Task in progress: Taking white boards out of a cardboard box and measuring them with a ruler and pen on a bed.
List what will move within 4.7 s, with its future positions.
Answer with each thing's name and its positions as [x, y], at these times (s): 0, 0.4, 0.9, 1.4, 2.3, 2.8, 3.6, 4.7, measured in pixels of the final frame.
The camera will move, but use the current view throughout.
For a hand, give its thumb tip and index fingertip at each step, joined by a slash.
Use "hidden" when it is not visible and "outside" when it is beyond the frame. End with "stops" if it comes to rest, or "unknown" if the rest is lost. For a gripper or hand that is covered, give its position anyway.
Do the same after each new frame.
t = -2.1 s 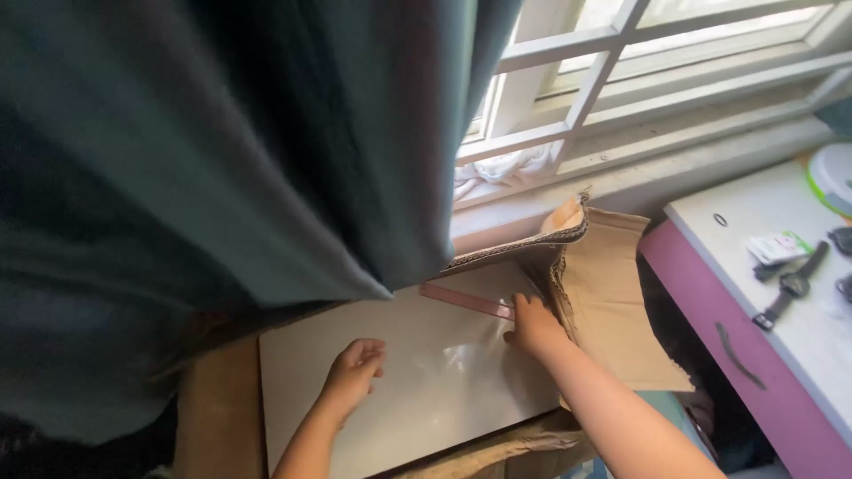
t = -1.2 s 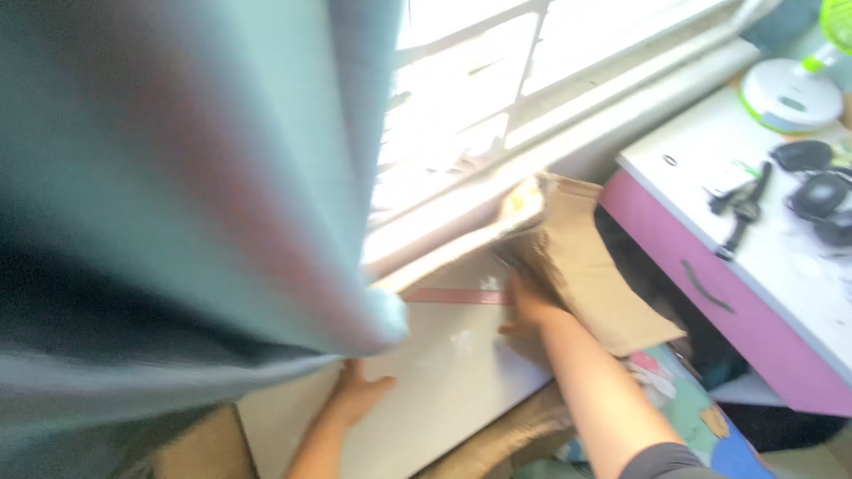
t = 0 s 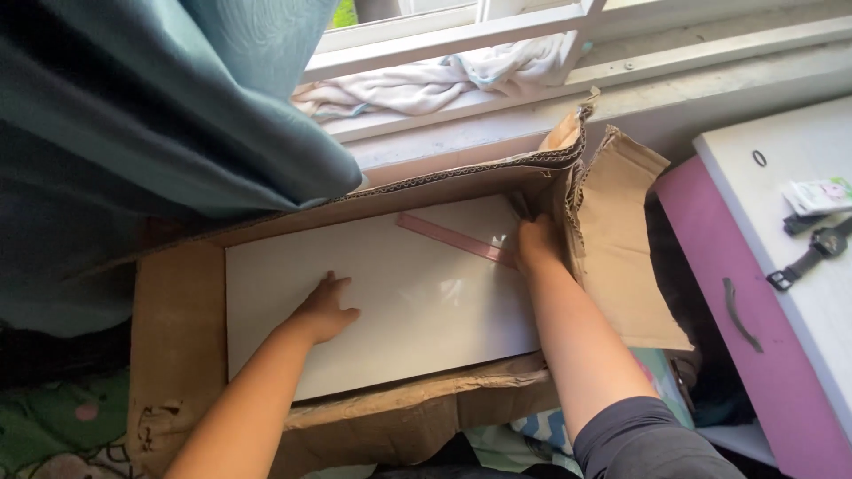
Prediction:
pink ruler: [459, 239] [464, 245] [456, 248] [476, 240] [418, 290] [319, 290] [390, 352] [371, 346]
silver and black utility knife: [514, 245] [517, 224] [504, 250] [524, 249] [476, 291] [533, 256] [556, 234] [517, 313]
left hand: [355, 310]/[345, 281] [353, 324]/[341, 295] [276, 331]/[237, 330] [304, 327]/[276, 302] [436, 306]/[452, 280] [330, 288]/[318, 281] [396, 393]/[398, 340] [380, 381]/[389, 330]
right hand: [529, 219]/[533, 221] [513, 238]/[522, 225] [487, 279]/[498, 260] [518, 266]/[536, 258] [468, 308]/[462, 291] [523, 269]/[538, 266] [550, 250]/[559, 235] [523, 362]/[495, 300]

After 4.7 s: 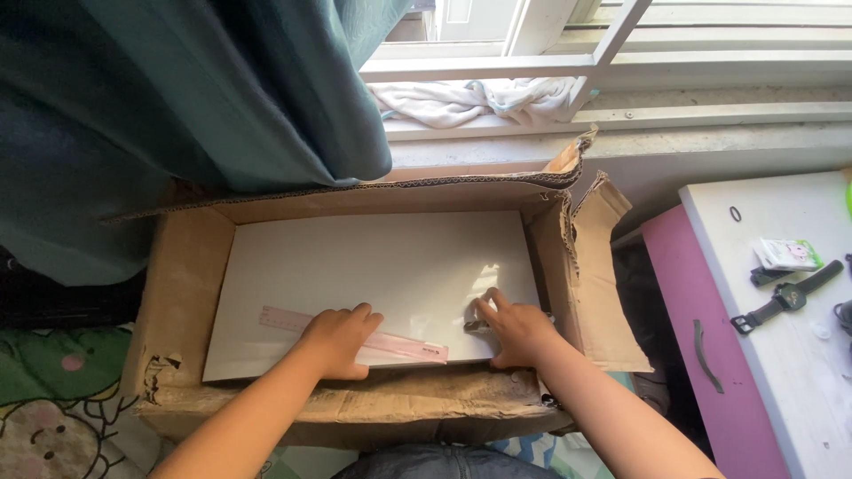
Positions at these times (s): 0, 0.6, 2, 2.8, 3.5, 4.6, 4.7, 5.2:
pink ruler: [357, 335] [350, 336] [316, 285] [261, 302] hidden [303, 237] [305, 228] [312, 216]
silver and black utility knife: [498, 322] [490, 336] [534, 255] [648, 320] [544, 326] [556, 267] [546, 290] [483, 320]
glossy white board: [378, 290] [373, 291] [372, 256] [433, 293] [322, 247] [372, 236] [369, 221] [372, 220]
white board with red-lettered backing: hidden hidden [372, 382] [372, 382] [372, 382] [372, 382] [372, 382] [368, 328]
left hand: [360, 369]/[375, 324] [361, 369]/[365, 331] [336, 336]/[318, 282] [272, 309]/[242, 309] [140, 259]/[96, 300] [298, 248]/[301, 240] [298, 234]/[303, 215] [306, 235]/[303, 211]
right hand: [498, 368]/[479, 308] [490, 363]/[478, 327] [551, 269]/[541, 256] [655, 311]/[652, 315] [550, 337]/[543, 319] [524, 320]/[525, 229] [511, 303]/[527, 256] [481, 362]/[464, 318]

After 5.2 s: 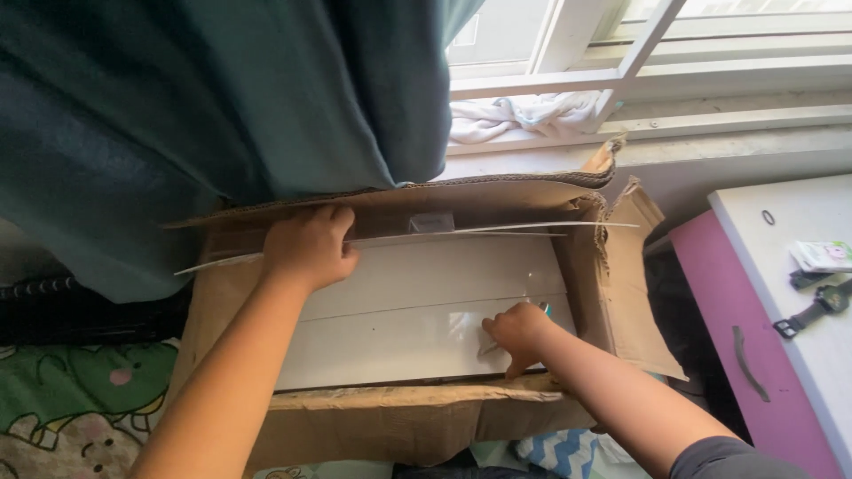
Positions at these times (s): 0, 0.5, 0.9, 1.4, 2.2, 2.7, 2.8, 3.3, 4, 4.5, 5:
pink ruler: [353, 232] [352, 233] [355, 232] hidden hidden hidden hidden [359, 255] hidden hidden hidden
silver and black utility knife: [515, 333] [511, 341] [518, 293] [586, 351] [587, 291] [599, 234] [570, 292] [561, 327] [529, 323] [517, 350] [531, 342]
glossy white board: [406, 236] [407, 239] [410, 236] [403, 247] [403, 239] [401, 231] [400, 236] [415, 256] [404, 217] stops
narrow white board: [419, 273] [421, 274] [439, 252] [462, 264] [437, 258] [443, 236] [440, 259] [450, 262] hidden hidden hidden
white board with red-lettered backing: [406, 341] [409, 338] [415, 295] [441, 336] [433, 296] [435, 276] [426, 299] [413, 329] [436, 230] stops
white board with red-lettered backing: hidden hidden [434, 374] [434, 374] [434, 374] [434, 374] [434, 374] [434, 374] [434, 374] [432, 313] [444, 321]
left hand: [347, 250]/[343, 227] [355, 253]/[347, 227] [359, 259]/[347, 232] [355, 277]/[345, 243] [373, 263]/[346, 234] [376, 258]/[348, 236] [375, 258]/[347, 235] [375, 301]/[355, 247] [348, 237]/[343, 210] [349, 234]/[338, 197] [348, 233]/[340, 198]
right hand: [515, 375]/[496, 331] [507, 372]/[490, 332] [507, 298]/[507, 294] [579, 333]/[563, 336] [586, 299]/[579, 285] [581, 259]/[582, 245] [566, 308]/[559, 284] [556, 326]/[542, 321] [520, 358]/[507, 316] [511, 383]/[496, 339] [517, 383]/[515, 335]

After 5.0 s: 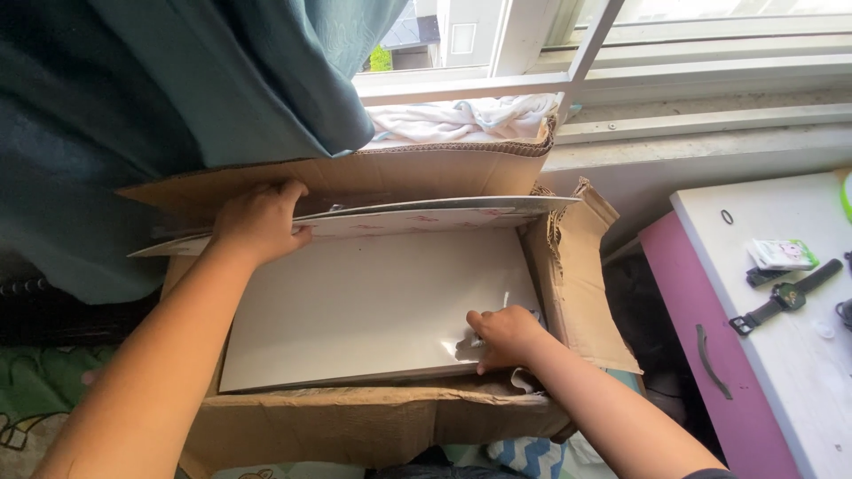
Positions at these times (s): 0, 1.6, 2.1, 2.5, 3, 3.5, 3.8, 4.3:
pink ruler: hidden [323, 269] [336, 295] [376, 291] [327, 336] outside outside outside
silver and black utility knife: [495, 337] [715, 408] outside outside outside outside outside outside
glossy white board: [362, 209] [414, 256] [385, 284] [348, 315] hidden hidden hidden hidden
white board with red-lettered backing: [389, 224] [406, 276] [393, 348] hidden hidden hidden hidden hidden
white board with red-lettered backing: [379, 306] outside hidden hidden hidden hidden outside outside
left hand: [309, 229]/[302, 195] [314, 308]/[304, 281] [348, 309]/[323, 308] [370, 317]/[367, 304] [251, 329]/[385, 330] outside outside outside
right hand: [481, 377]/[480, 330] [655, 390]/[658, 386] unknown

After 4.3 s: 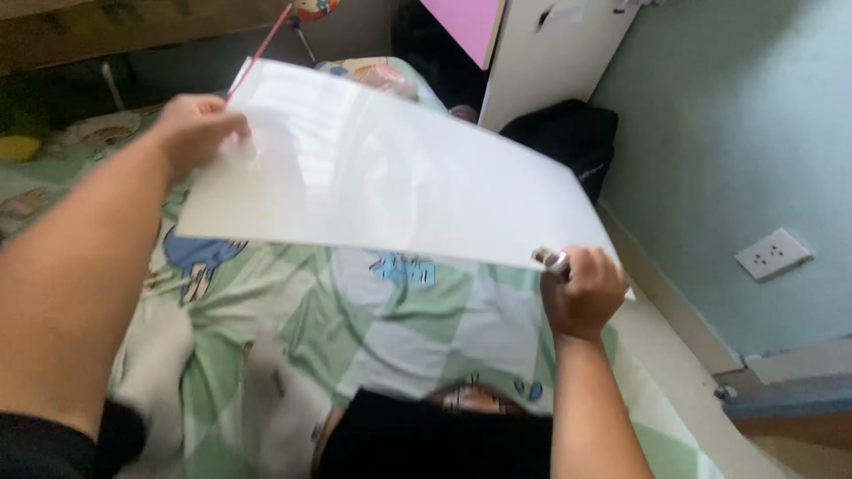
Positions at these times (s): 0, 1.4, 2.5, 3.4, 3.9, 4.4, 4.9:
pink ruler: [234, 90] [202, 249] [147, 243] [257, 247] [256, 246] [256, 255] [263, 264]
silver and black utility knife: [566, 267] [444, 332] [384, 265] stops
white board with red-lettered backing: [399, 184] [346, 271] stops
left hand: [254, 129]/[239, 134] [210, 259]/[198, 259] [168, 273]/[140, 257] [254, 255]/[251, 244] [257, 253]/[252, 241] [257, 264]/[256, 237] [256, 277]/[252, 257]
right hand: [564, 260]/[564, 267] [432, 351]/[437, 334] [374, 281]/[398, 268] [601, 192]/[613, 227] [602, 192]/[613, 223] [612, 192]/[636, 210] [371, 303]/[402, 276]

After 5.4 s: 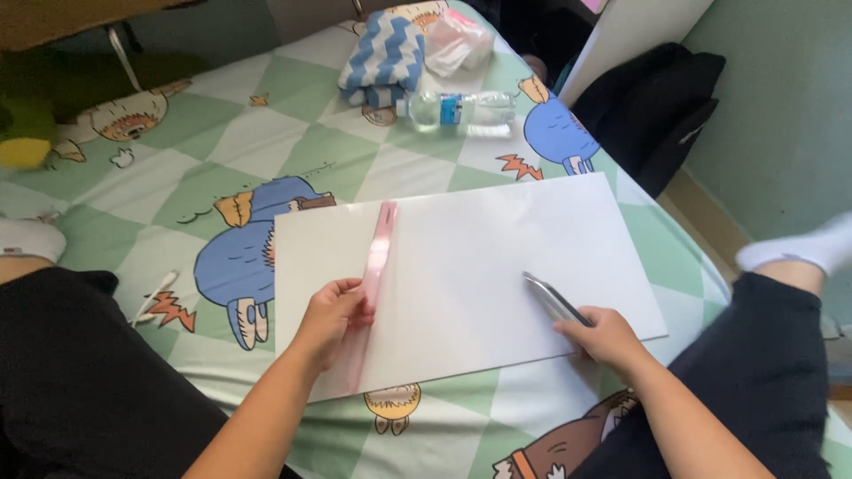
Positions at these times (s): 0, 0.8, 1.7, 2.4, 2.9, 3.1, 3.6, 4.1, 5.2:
pink ruler: [369, 295] [451, 301] [388, 334] [395, 325] [421, 322] [401, 324] [406, 316] [286, 277] [238, 389]
silver and black utility knife: [560, 306] [565, 286] [569, 280] [519, 290] [519, 290] [519, 290] [515, 333] [535, 435] [535, 435]
white board with red-lettered backing: [463, 279] [463, 279] [463, 279] [463, 279] [463, 279] [463, 279] [463, 279] [463, 279] [469, 219]
left hand: [362, 293]/[362, 285] [430, 306]/[443, 297] [388, 347]/[386, 300] [391, 342]/[382, 302] [401, 392]/[412, 372] [384, 370]/[368, 325] [385, 354]/[381, 337] [277, 316]/[251, 325] [209, 261]/[236, 265]
right hand: [557, 326]/[566, 338] [554, 293]/[550, 290] [538, 304]/[583, 271] [447, 341]/[460, 318] [457, 340]/[449, 315] [457, 332]/[449, 298] [513, 360]/[525, 342] [533, 390]/[545, 366] [663, 266]/[711, 206]

